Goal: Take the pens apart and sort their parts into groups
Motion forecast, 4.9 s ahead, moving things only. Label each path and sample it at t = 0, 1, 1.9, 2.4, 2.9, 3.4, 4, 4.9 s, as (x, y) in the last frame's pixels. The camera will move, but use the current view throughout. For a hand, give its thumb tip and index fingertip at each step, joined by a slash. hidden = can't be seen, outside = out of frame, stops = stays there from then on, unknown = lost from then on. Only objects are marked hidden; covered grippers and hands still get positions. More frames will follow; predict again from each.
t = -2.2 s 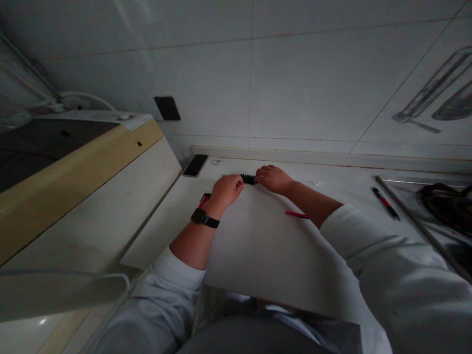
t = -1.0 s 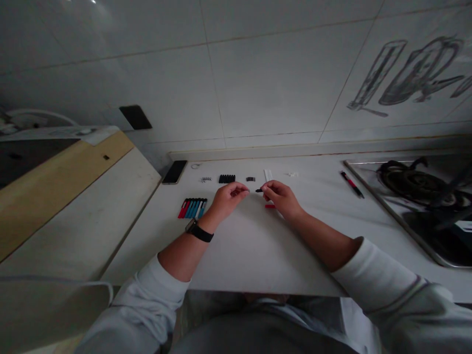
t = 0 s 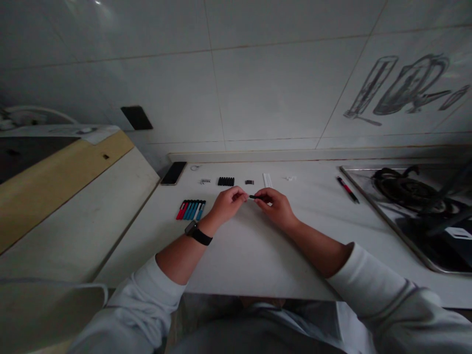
right hand: (256, 200)/(256, 197) (256, 201)/(255, 195) (257, 199)/(256, 198) (259, 195)/(258, 204) (255, 199)/(253, 196) (261, 185)/(254, 181) (259, 187)/(255, 188) (260, 180)/(255, 181)

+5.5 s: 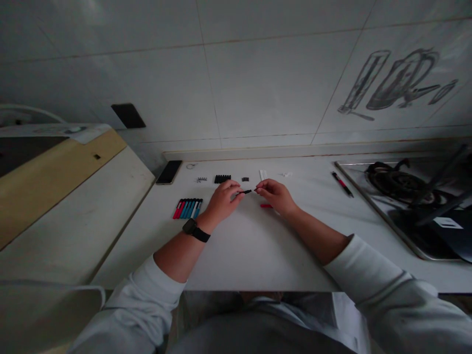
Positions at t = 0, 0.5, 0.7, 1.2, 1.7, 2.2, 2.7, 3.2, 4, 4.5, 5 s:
left hand: (243, 195)/(244, 193) (245, 196)/(246, 194) (246, 197)/(247, 195) (246, 196)/(246, 196) (247, 198)/(247, 197) (247, 199)/(247, 197) (247, 199)/(247, 197) (246, 199)/(246, 197) (246, 199)/(246, 197) (247, 201)/(247, 198) (250, 204)/(249, 201)
right hand: (258, 189)/(258, 188) (256, 192)/(257, 192) (255, 194)/(255, 193) (275, 178)/(271, 177) (271, 186)/(267, 185) (273, 192)/(271, 193) (270, 193)/(269, 193) (272, 195)/(270, 197) (262, 194)/(258, 194) (260, 197)/(256, 197) (255, 201)/(250, 198)

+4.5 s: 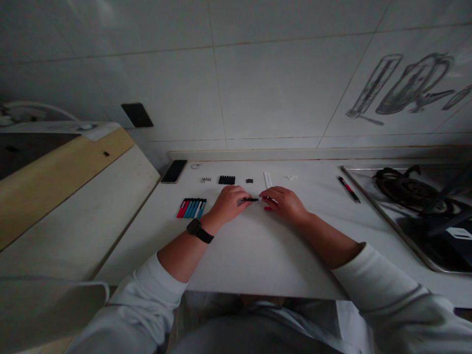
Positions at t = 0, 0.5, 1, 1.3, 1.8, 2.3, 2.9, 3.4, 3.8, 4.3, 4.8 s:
black pen grip section: (253, 200) (253, 203) (253, 199) (245, 192) (245, 193) (246, 194) (252, 199) stops
red pen barrel with refill: (269, 208) (269, 208) (269, 208) (273, 208) (275, 191) (274, 193) (266, 201) stops
left hand: (251, 203)/(251, 200) (254, 206)/(253, 203) (252, 202)/(252, 200) (244, 195)/(245, 193) (244, 196)/(246, 194) (245, 197)/(246, 194) (250, 202)/(250, 200) (252, 202)/(249, 204) (251, 200)/(245, 207) (250, 200)/(247, 205) (248, 196)/(246, 202)
right hand: (264, 199)/(260, 199) (259, 204)/(254, 199) (278, 182)/(270, 186) (267, 208)/(271, 208) (271, 192)/(269, 193) (270, 194)/(268, 194) (263, 201)/(262, 201) stops

